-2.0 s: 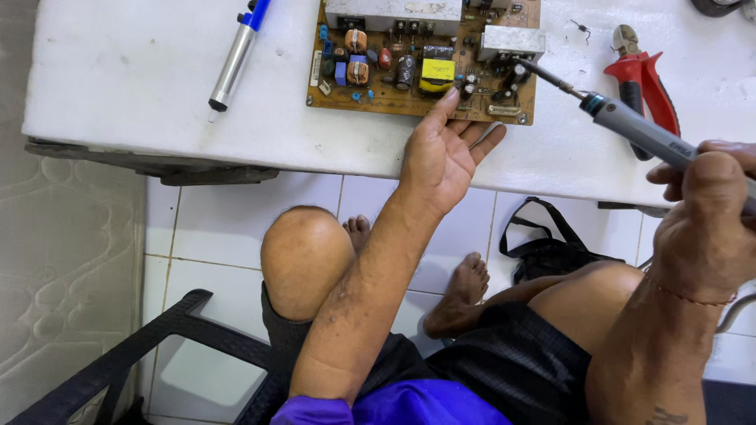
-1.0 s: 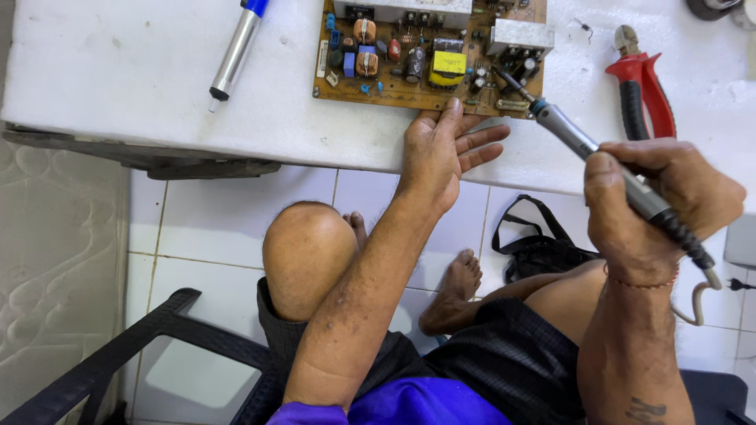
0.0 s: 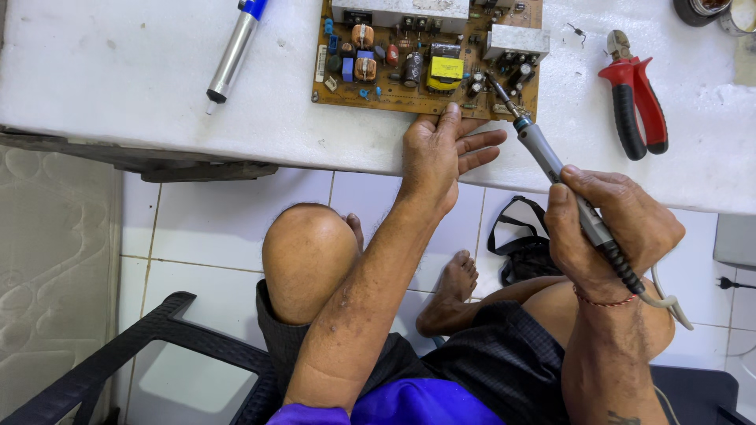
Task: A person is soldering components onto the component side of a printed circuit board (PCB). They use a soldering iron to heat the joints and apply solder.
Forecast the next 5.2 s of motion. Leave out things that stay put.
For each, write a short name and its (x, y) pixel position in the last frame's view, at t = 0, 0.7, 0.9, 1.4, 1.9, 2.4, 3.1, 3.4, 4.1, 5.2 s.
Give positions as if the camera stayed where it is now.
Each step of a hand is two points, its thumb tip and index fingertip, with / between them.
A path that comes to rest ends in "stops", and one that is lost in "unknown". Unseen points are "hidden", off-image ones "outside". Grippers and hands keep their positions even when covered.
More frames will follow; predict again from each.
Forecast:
brown printed circuit board: (430, 39) (429, 34) (431, 33) (429, 27) outside (437, 15) (431, 29) stops
gray soldering iron: (558, 175) (555, 179) (554, 180) (550, 179) (592, 181) (570, 176) (586, 191) (584, 193) (570, 186) (527, 187)
left hand: (453, 105)/(474, 107) (457, 105)/(477, 113) (459, 103)/(478, 113) (458, 100)/(478, 112) (479, 65)/(498, 73) (471, 71)/(491, 94) (450, 102)/(465, 118) (443, 107)/(438, 114) (445, 112)/(433, 99) (441, 110)/(441, 104)
right hand: (559, 182)/(568, 176) (555, 185)/(564, 184) (553, 186)/(560, 189) (552, 188)/(564, 180) (595, 191)/(605, 177) (567, 179)/(571, 169) (590, 191)/(596, 189) (583, 191)/(599, 189) (569, 190)/(585, 186) (521, 192)/(531, 194)

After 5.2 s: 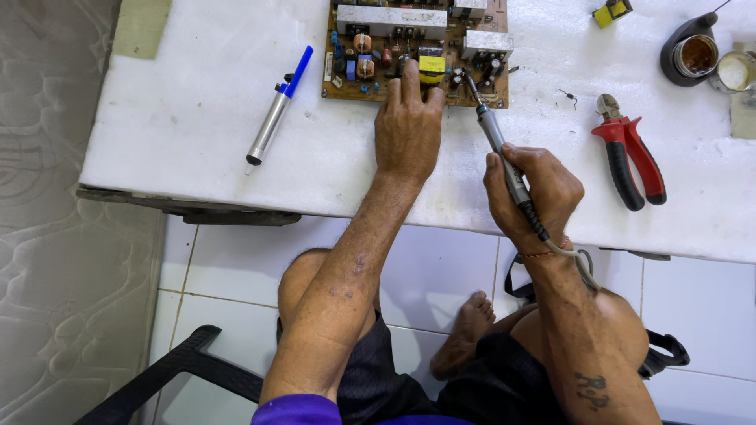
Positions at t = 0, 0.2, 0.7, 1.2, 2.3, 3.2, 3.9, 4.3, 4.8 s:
gray soldering iron: (501, 150) (498, 154) (493, 156) (491, 157) (525, 138) (501, 149) (494, 152) stops
right hand: (496, 154)/(505, 156) (493, 159)/(504, 165) (487, 163)/(495, 166) (484, 165)/(492, 164) (527, 139)/(532, 147) (497, 155)/(505, 159) (490, 159)/(497, 160) stops

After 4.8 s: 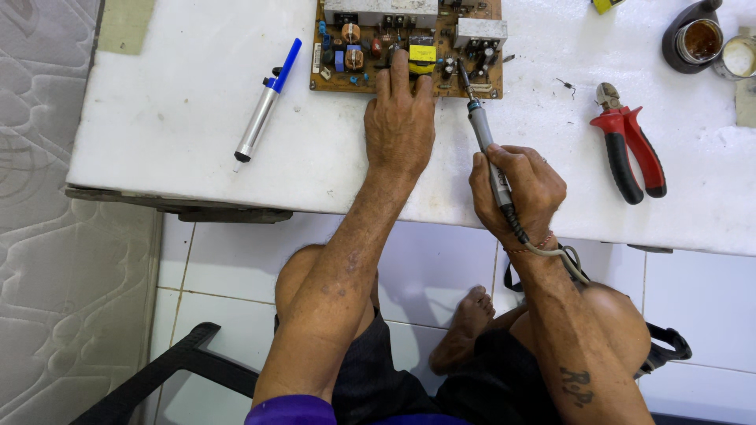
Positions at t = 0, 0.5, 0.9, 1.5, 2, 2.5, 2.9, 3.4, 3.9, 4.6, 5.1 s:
gray soldering iron: (487, 146) (494, 142) (497, 142) (512, 137) (555, 107) (544, 77) (636, 64) (571, 113) (553, 112) (528, 130) (501, 138)
right hand: (482, 153)/(491, 155) (488, 149)/(498, 150) (494, 145)/(503, 148) (510, 140)/(520, 139) (547, 103)/(554, 99) (536, 71)/(557, 75) (695, 40)/(645, 61) (550, 89)/(542, 89) (531, 92)/(531, 100) (509, 108)/(519, 113) (485, 123)/(492, 120)

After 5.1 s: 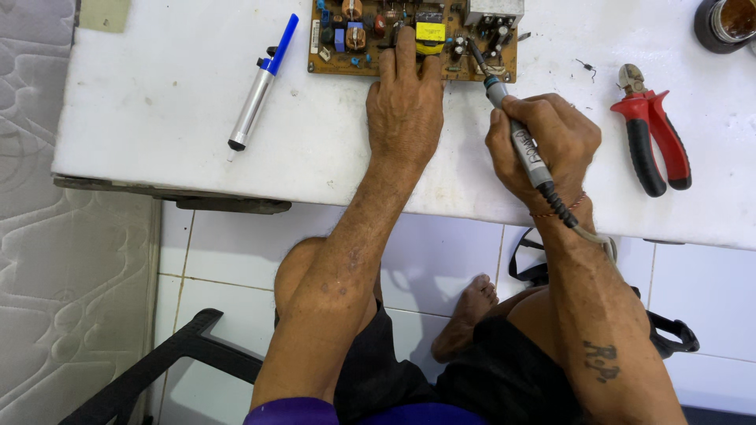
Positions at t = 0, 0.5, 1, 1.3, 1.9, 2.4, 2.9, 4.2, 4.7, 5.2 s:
gray soldering iron: (516, 128) (492, 135) (489, 134) (484, 137) (491, 136) (541, 120) (529, 127) (548, 119) (521, 128) (514, 130)
right hand: (499, 111)/(507, 108) (485, 121)/(488, 123) (481, 121)/(485, 124) (478, 119)/(481, 127) (482, 122)/(487, 124) (528, 98)/(530, 102) (517, 108)/(523, 106) (534, 97)/(534, 104) (509, 110)/(516, 112) (501, 109)/(510, 115)

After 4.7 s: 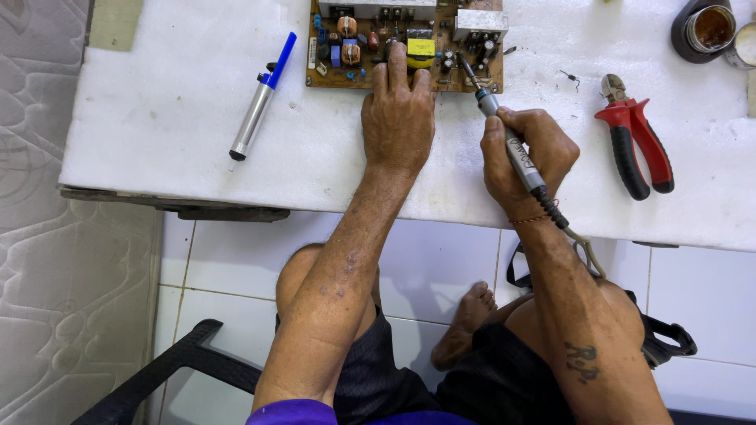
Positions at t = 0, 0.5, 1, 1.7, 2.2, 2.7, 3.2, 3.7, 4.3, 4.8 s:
gray soldering iron: (507, 136) (500, 137) (538, 118) (551, 124) outside outside outside (569, 125) (548, 116) (538, 121)
right hand: (495, 118)/(502, 121) (487, 118)/(496, 124) (525, 96)/(524, 104) (541, 103)/(542, 109) outside outside outside (555, 103)/(555, 107) (533, 94)/(537, 98) (517, 97)/(523, 97)

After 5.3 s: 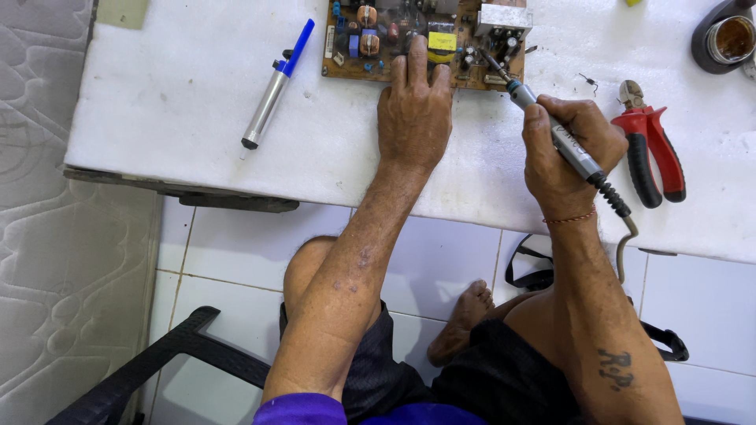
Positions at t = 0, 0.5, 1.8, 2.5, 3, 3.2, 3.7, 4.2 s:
gray soldering iron: (550, 126) (554, 129) (552, 130) (546, 134) (529, 138) (524, 141) (511, 143) (521, 142)
right hand: (535, 106)/(542, 104) (540, 106)/(542, 108) (539, 111)/(539, 113) (533, 113)/(536, 111) (514, 120)/(522, 122) (509, 124)/(517, 126) (499, 129)/(504, 124) (505, 129)/(514, 121)

